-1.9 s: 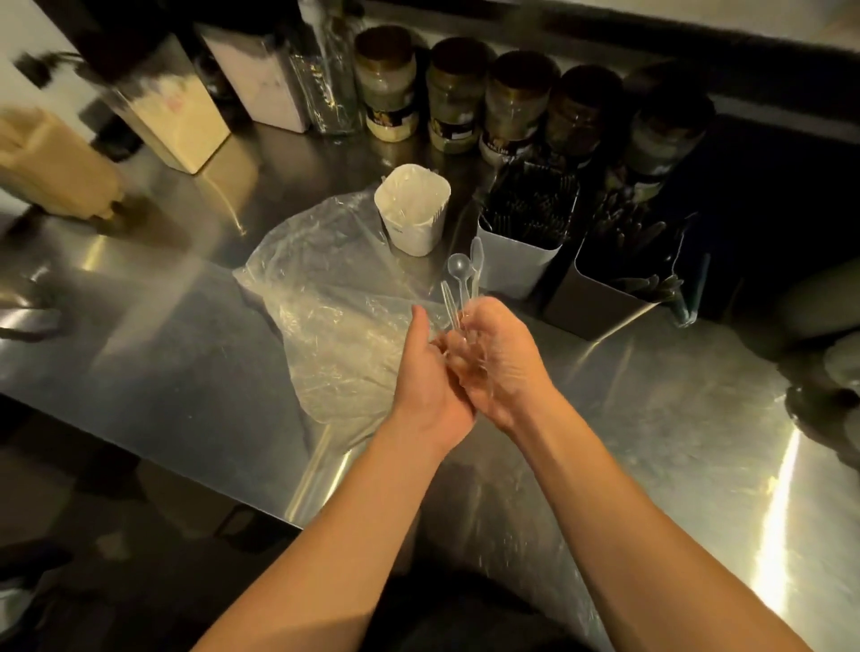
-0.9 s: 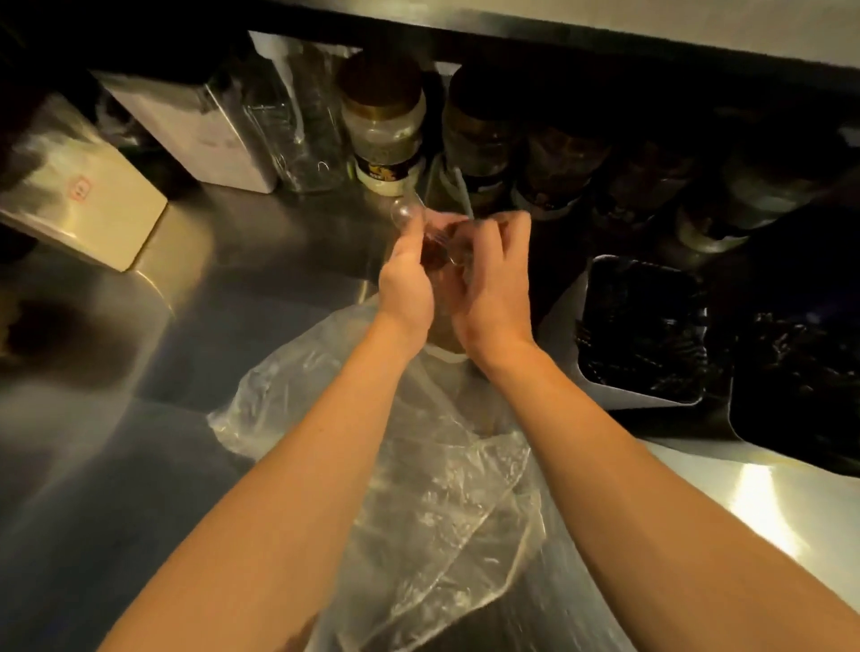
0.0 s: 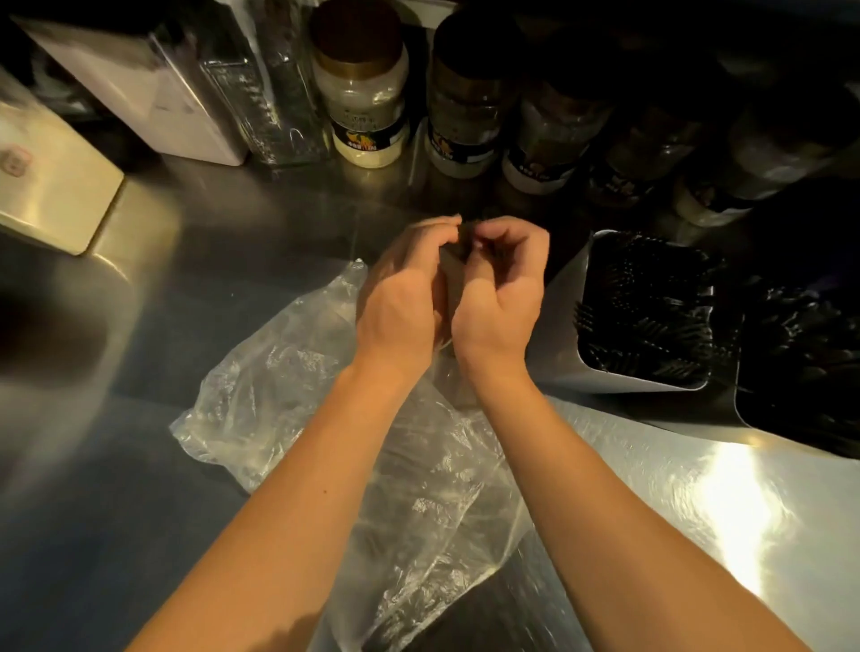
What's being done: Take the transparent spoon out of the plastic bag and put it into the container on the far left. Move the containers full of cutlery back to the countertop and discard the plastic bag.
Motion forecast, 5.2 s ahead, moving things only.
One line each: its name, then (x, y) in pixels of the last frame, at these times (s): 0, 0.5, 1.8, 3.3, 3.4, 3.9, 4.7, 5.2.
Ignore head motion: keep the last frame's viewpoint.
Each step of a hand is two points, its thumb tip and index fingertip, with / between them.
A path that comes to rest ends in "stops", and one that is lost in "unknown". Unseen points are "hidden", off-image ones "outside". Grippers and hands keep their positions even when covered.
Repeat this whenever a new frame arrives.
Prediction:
small white container: (451, 289) (451, 289) (451, 289) (353, 321) (368, 318) (428, 313) (448, 301) (448, 301)
clear plastic bag: (383, 457) (383, 457) (383, 457) (383, 457) (383, 457) (383, 457) (334, 450) (383, 464)
left hand: (441, 268)/(448, 221) (431, 276)/(427, 253) (402, 296)/(387, 275) (339, 311)/(318, 285) (356, 305)/(337, 281) (368, 327)/(362, 278) (375, 482)/(364, 436) (391, 456)/(355, 431)
right hand: (478, 266)/(486, 231) (460, 218)/(485, 216) (481, 256)/(508, 228) (433, 289)/(438, 284) (447, 293)/(453, 266) (444, 340)/(446, 278) (458, 548)/(465, 505) (476, 476)/(473, 416)

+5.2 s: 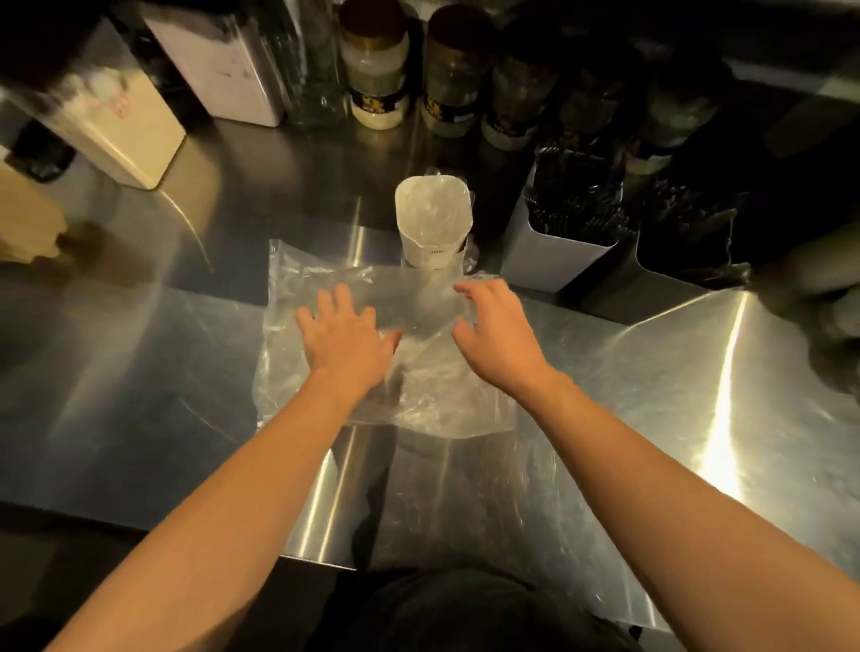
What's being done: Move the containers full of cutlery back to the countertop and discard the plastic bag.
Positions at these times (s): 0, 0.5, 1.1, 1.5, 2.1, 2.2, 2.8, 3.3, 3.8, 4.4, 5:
small white container: (434, 222) (434, 222) (434, 222) (434, 222) (452, 136) (454, 70) outside outside stops
light grey container of black forks: (564, 222) (564, 222) (564, 222) (564, 222) (569, 182) (590, 132) outside outside stops
dark container of black cutlery: (665, 255) (665, 255) (665, 255) (665, 255) (665, 255) (665, 255) (665, 255) (665, 255) (665, 255) (658, 243) outside
left hand: (398, 322)/(369, 311) (427, 246)/(411, 228) (443, 188)/(445, 193) (454, 194)/(444, 172) (403, 124)/(421, 115) (398, 31)/(415, 22) outside outside (707, 138)/(697, 94) (644, 252)/(610, 235) outside
right hand: (460, 322)/(458, 284) (508, 288)/(512, 265) (522, 274)/(524, 257) (540, 248)/(559, 236) (567, 198)/(577, 206) (581, 135)/(597, 139) outside outside (737, 138)/(734, 139) (736, 237)/(746, 205) outside

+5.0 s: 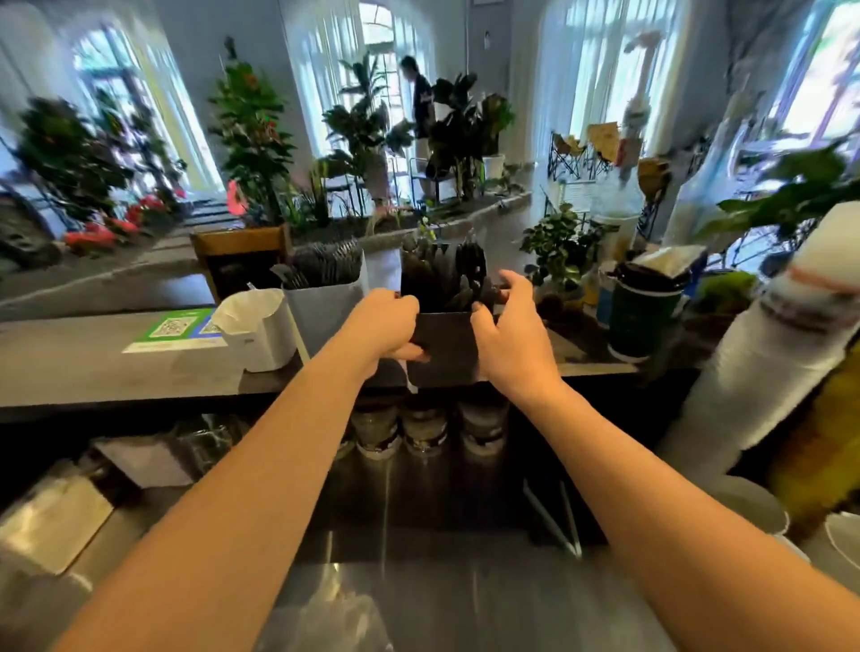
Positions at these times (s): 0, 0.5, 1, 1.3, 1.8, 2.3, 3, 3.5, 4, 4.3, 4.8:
dark container of black cutlery: (443, 325) (447, 303) (449, 312) stops
clear plastic bag: (329, 618) (329, 618) (329, 618) outside outside outside (203, 495) (245, 469) (241, 525) (242, 516) (202, 547)
left hand: (427, 336)/(404, 316) (409, 291)/(408, 297) (366, 545)/(373, 534) outside outside outside (147, 417)/(131, 417) (128, 389)/(132, 402) (218, 436)/(237, 419) (233, 429)/(240, 417) (99, 432)/(167, 420)
right hand: (477, 298)/(500, 270) (469, 303)/(484, 290) (375, 555)/(360, 557) outside outside outside (380, 445)/(353, 414) (466, 313)/(424, 319) (410, 288)/(377, 334) (273, 518)/(283, 462) (268, 478)/(256, 475)

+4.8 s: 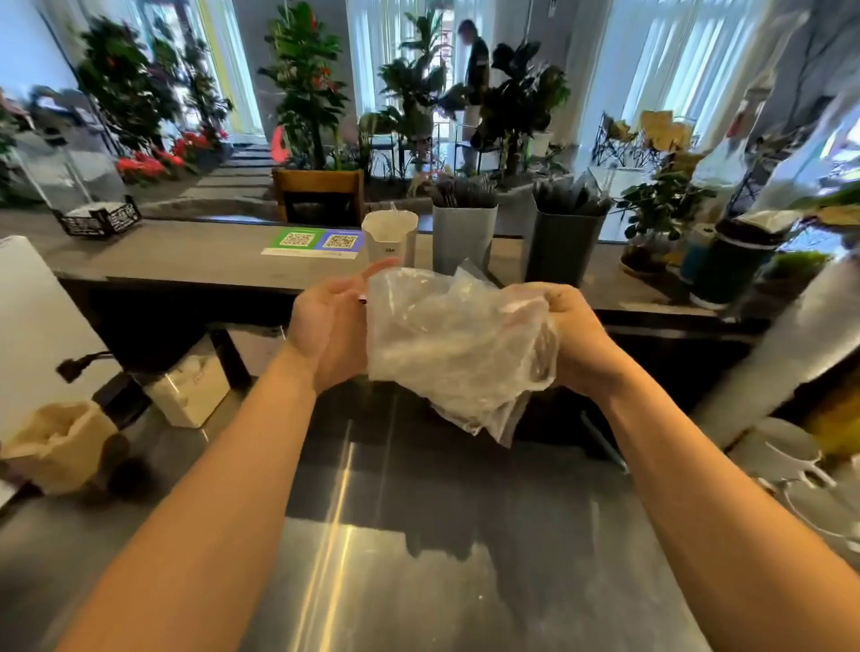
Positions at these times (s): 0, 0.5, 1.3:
clear plastic bag: (460, 347) (553, 489) outside
left hand: (370, 270)/(406, 273) (505, 426)/(519, 393) outside
right hand: (494, 315)/(484, 313) (555, 503)/(548, 495) outside

